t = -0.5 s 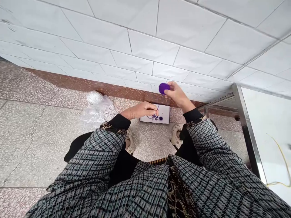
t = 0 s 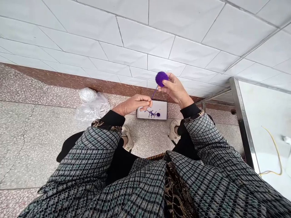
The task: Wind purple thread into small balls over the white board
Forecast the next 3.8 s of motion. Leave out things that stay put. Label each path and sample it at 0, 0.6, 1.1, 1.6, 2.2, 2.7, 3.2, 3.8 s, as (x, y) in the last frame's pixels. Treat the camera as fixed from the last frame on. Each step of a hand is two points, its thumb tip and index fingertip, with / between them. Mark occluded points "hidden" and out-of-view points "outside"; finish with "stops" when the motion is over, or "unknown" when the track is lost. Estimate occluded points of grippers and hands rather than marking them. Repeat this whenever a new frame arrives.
large purple yarn ball: (162, 79) (175, 74) (206, 64) (180, 69) (156, 84) (156, 79) (170, 81) (157, 107)
left hand: (151, 104)/(149, 109) (150, 100)/(151, 99) (133, 101)/(131, 103) (134, 102)/(137, 99) (150, 100)/(150, 104) (149, 103)/(147, 107) (142, 100)/(138, 103) (142, 101)/(143, 104)
right hand: (160, 79)/(163, 77) (170, 71)/(178, 72) (199, 61)/(197, 59) (173, 68)/(176, 61) (152, 90)/(155, 83) (152, 81)/(156, 76) (173, 82)/(160, 76) (161, 110)/(154, 102)

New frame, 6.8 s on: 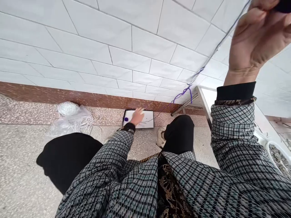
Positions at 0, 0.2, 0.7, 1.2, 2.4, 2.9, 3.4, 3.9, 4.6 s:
large purple yarn ball: (283, 5) outside outside (182, 33) (149, 76) (143, 91) (149, 90) (173, 71) (148, 76)
left hand: (149, 113)/(150, 111) (169, 103)/(174, 102) unknown

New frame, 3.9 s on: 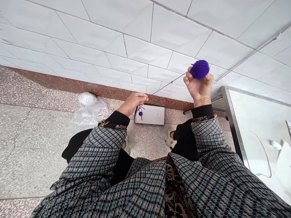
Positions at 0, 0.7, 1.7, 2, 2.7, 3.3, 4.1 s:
large purple yarn ball: (200, 70) (166, 73) (167, 76) (155, 104) (186, 67) (201, 66) (178, 73)
left hand: (148, 99)/(147, 100) (158, 100)/(157, 104) (153, 103)/(153, 107) (147, 97)/(146, 101) (151, 97)/(152, 97) (142, 115)/(142, 117) (154, 99)/(153, 103)
right hand: (205, 71)/(192, 62) (162, 72)/(166, 71) (165, 71)/(165, 76) (158, 106)/(155, 98) (188, 66)/(184, 68) (204, 65)/(196, 64) (177, 69)/(175, 71)

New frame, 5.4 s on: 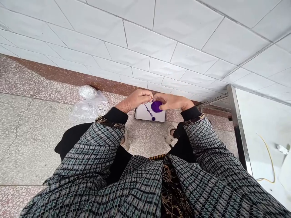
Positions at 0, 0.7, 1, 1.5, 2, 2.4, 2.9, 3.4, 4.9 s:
large purple yarn ball: (157, 107) (174, 89) (190, 68) (224, 62) (190, 78) (165, 76) (163, 76) (169, 90) (160, 79)
left hand: (151, 100)/(149, 104) (152, 99)/(152, 103) (151, 96)/(149, 99) (142, 107)/(141, 109) (145, 110)/(145, 110) (157, 90)/(157, 94) (150, 96)/(147, 101) (149, 94)/(147, 97) (152, 103)/(150, 106)
right hand: (159, 110)/(154, 103) (175, 91)/(165, 86) (193, 68)/(180, 66) (226, 63)/(216, 55) (196, 78)/(182, 68) (162, 75)/(159, 75) (158, 79)/(157, 77) (174, 92)/(159, 82) (156, 84)/(159, 78)

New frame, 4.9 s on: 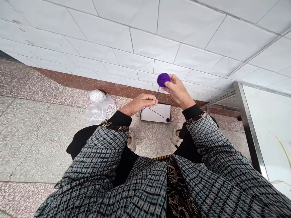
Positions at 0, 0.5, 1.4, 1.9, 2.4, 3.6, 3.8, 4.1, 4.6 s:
large purple yarn ball: (164, 80) (172, 103) (200, 69) (159, 86) hidden (169, 81) (159, 87) (167, 75) (176, 79)
right hand: (160, 85)/(163, 79) (174, 106)/(163, 96) (197, 74)/(181, 66) (160, 85)/(158, 85) unknown

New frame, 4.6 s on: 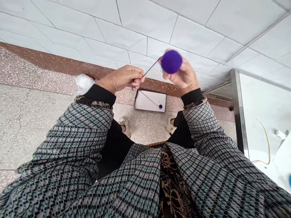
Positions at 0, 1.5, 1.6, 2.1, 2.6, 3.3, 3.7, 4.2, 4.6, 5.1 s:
large purple yarn ball: (171, 62) (158, 75) (157, 81) (172, 65) (167, 73) (160, 82) (156, 78) (173, 75) (152, 88) (155, 78)
left hand: (143, 80)/(139, 83) (155, 88)/(153, 93) (153, 87)/(151, 92) (148, 77)/(147, 80) (147, 85)/(144, 88) (146, 86)/(144, 89) (149, 90)/(147, 93) (143, 83)/(141, 85) (148, 88)/(146, 92) (149, 90)/(148, 93)
right hand: (173, 68)/(163, 61) (156, 79)/(157, 73) (156, 84)/(156, 77) (176, 62)/(166, 62) unknown

